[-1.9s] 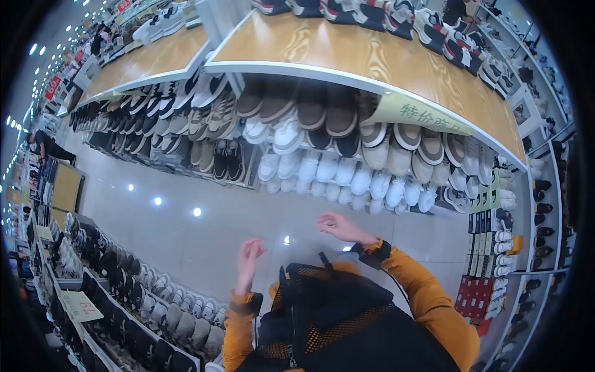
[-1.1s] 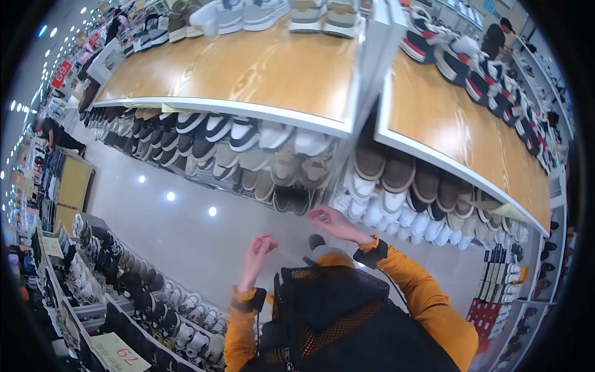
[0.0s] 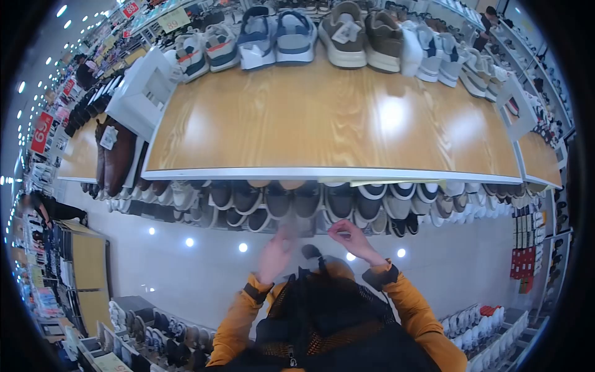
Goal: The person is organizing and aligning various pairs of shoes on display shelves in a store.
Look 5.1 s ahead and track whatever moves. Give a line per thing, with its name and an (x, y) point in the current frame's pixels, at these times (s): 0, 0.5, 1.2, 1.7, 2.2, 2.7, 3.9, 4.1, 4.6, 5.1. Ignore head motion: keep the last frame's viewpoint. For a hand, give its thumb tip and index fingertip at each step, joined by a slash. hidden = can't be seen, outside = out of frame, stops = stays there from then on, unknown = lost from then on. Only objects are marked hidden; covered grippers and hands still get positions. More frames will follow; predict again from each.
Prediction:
brown leather slip-on shoe: hidden hidden (81, 180) (81, 180) (81, 180) (81, 180) (73, 208) (62, 198) (52, 181) (53, 172)
left hand: (293, 241)/(288, 233) (208, 227)/(210, 223) (112, 235)/(113, 235) (97, 212)/(96, 213) (81, 198)/(84, 201) (75, 192)/(80, 191) (71, 225)/(74, 215) (61, 218)/(65, 207) (50, 198)/(54, 191) (54, 192)/(50, 182)
right hand: (330, 235)/(330, 229) (230, 221)/(230, 218) (117, 230)/(120, 229) (117, 209)/(119, 209) (100, 201)/(102, 199) (84, 197)/(88, 196) (66, 216)/(73, 206) (56, 209)/(60, 199) (49, 197)/(54, 191) (54, 192)/(57, 186)

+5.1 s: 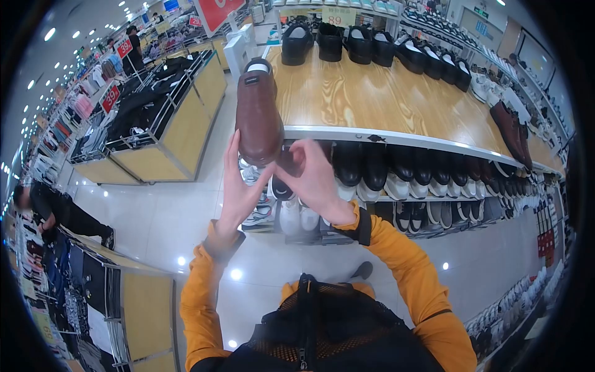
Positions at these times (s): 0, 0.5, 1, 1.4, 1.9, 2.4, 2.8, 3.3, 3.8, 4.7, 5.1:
brown leather slip-on shoe: (258, 112) (266, 88) stops
brown leather slip-on shoe: (322, 150) (318, 155) (314, 161) (311, 165) (309, 182) (332, 193) (318, 121) (315, 104) (306, 85) stops
black leather slip-on shoe: (348, 163) (348, 163) (348, 163) (348, 163) (348, 163) hidden hidden hidden hidden (346, 173) (339, 172)
left hand: (271, 171)/(237, 135) (268, 133)/(252, 103) (264, 136)/(255, 109) (301, 180)/(289, 169) (303, 196)/(298, 182) (295, 244)/(295, 206) (310, 156)/(294, 126) (314, 160)/(318, 131) (314, 130)/(318, 105) (342, 170)/(332, 169) (337, 176)/(325, 171)
right hand: (272, 174)/(284, 155) (272, 137)/(268, 107) (273, 140)/(271, 111) (323, 179)/(329, 177) (317, 188)/(319, 188) (334, 232)/(336, 201) (325, 173)/(344, 134) (324, 164)/(340, 118) (312, 141)/(327, 94) (361, 176)/(355, 178) (354, 171)/(352, 176)

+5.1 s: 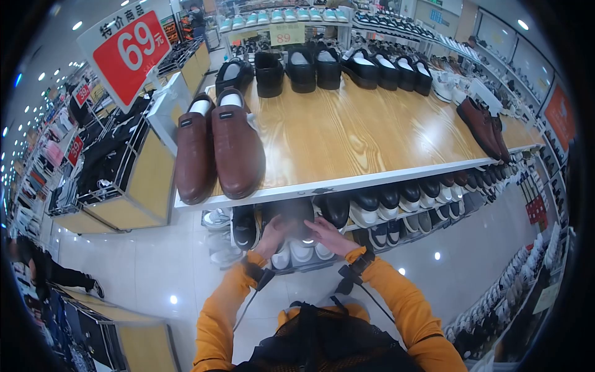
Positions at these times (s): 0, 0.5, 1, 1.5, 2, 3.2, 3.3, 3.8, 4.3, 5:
black leather slip-on shoe: (297, 217) (300, 260) (318, 202) (309, 178) (299, 143) (288, 133) stops
black leather slip-on shoe: (334, 208) (334, 208) hidden hidden hidden (334, 213) (332, 212) (324, 234) (373, 242) (366, 182)
left hand: (293, 224)/(283, 216) (283, 300)/(277, 275) (303, 275)/(288, 234) (303, 244)/(277, 205) (310, 205)/(318, 182) (327, 218)/(322, 214) (326, 214)/(322, 210) (331, 259)/(311, 249) (366, 297)/(353, 266) (383, 228)/(356, 205)
right hand: (310, 218)/(309, 222) (304, 291)/(304, 267) (327, 249)/(341, 212) (318, 250)/(339, 204) (314, 208)/(327, 168) (346, 208)/(345, 208) (341, 209)/(343, 209) (340, 226)/(337, 211) (394, 263)/(382, 232) (400, 201)/(409, 164)

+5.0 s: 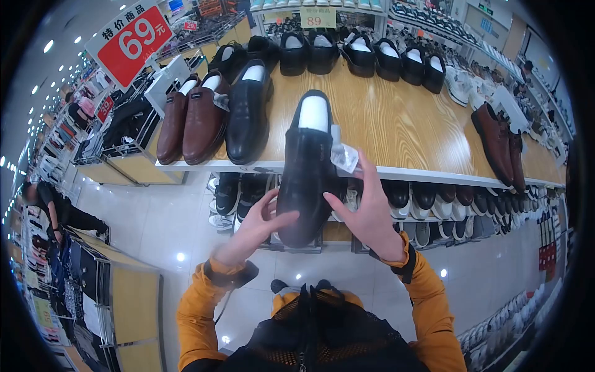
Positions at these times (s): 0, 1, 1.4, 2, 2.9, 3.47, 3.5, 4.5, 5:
black leather slip-on shoe: (307, 170) (294, 113) stops
black leather dress shoe: hidden hidden hidden hidden (336, 201) (339, 209) (340, 210) (374, 191) (352, 139)
left hand: (297, 220)/(290, 191) (301, 172)/(301, 140) (297, 165)/(294, 135) (304, 202)/(297, 171) (335, 217)/(334, 198) (332, 209)/(329, 200) (329, 210)/(327, 199) (350, 258)/(331, 209) (372, 174)/(337, 160)
right hand: (329, 197)/(352, 159) (307, 185)/(311, 138) (302, 185)/(302, 139) (319, 227)/(316, 195) (341, 199)/(344, 195) (334, 197)/(344, 193) (336, 202)/(346, 195) (427, 165)/(430, 146) (377, 132)/(370, 118)

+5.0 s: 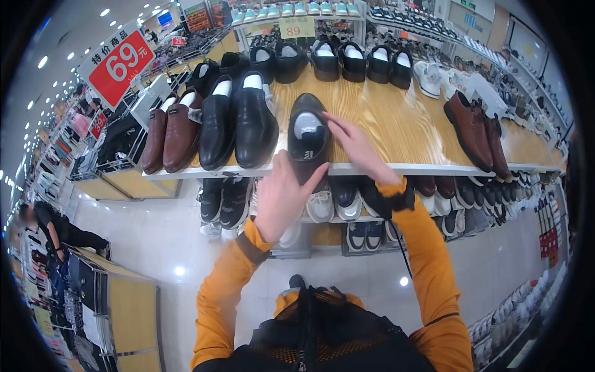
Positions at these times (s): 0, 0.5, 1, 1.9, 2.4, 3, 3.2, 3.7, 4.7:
black leather dress shoe: (308, 138) (308, 127) (339, 140) (314, 127) (314, 115) (298, 114) stops
left hand: (319, 166)/(287, 157) (319, 172)/(312, 140) (330, 176)/(338, 141) (321, 183)/(325, 146) (312, 174)/(307, 131) (262, 156)/(269, 139) (262, 162)/(272, 137) (303, 189)/(310, 165) (334, 202)/(333, 198)
right hand: (327, 128)/(324, 116) (320, 167)/(318, 139) (362, 172)/(382, 150) (336, 126)/(329, 106) (307, 163)/(313, 129) (290, 159)/(295, 126) (294, 164)/(295, 131) (313, 186)/(316, 154) (350, 201)/(351, 193)

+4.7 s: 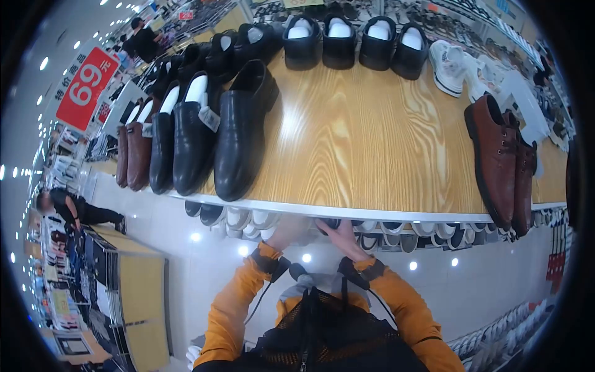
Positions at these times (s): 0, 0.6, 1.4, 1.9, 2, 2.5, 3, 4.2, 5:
black leather dress shoe with tag: (328, 224) (326, 269) (317, 192) (311, 148) (311, 144) (298, 120) (294, 120) (287, 129) (287, 129)
black leather shoe: hidden (347, 229) (347, 229) (347, 229) hidden hidden hidden (353, 217) (378, 245)
left hand: (305, 216)/(308, 209) (305, 281)/(288, 241) (286, 297)/(262, 251) (285, 255)/(277, 223) (287, 247)/(277, 213) (281, 219)/(269, 187) (279, 214)/(267, 180) (343, 243)/(338, 220) (344, 214)/(348, 207)
right hand: (318, 222)/(326, 209) (330, 316)/(339, 282) (299, 284)/(307, 253) (321, 263)/(327, 245) (310, 262)/(314, 237) (280, 222)/(280, 184) (277, 214)/(274, 178) (353, 216)/(354, 211) (396, 276)/(392, 258)

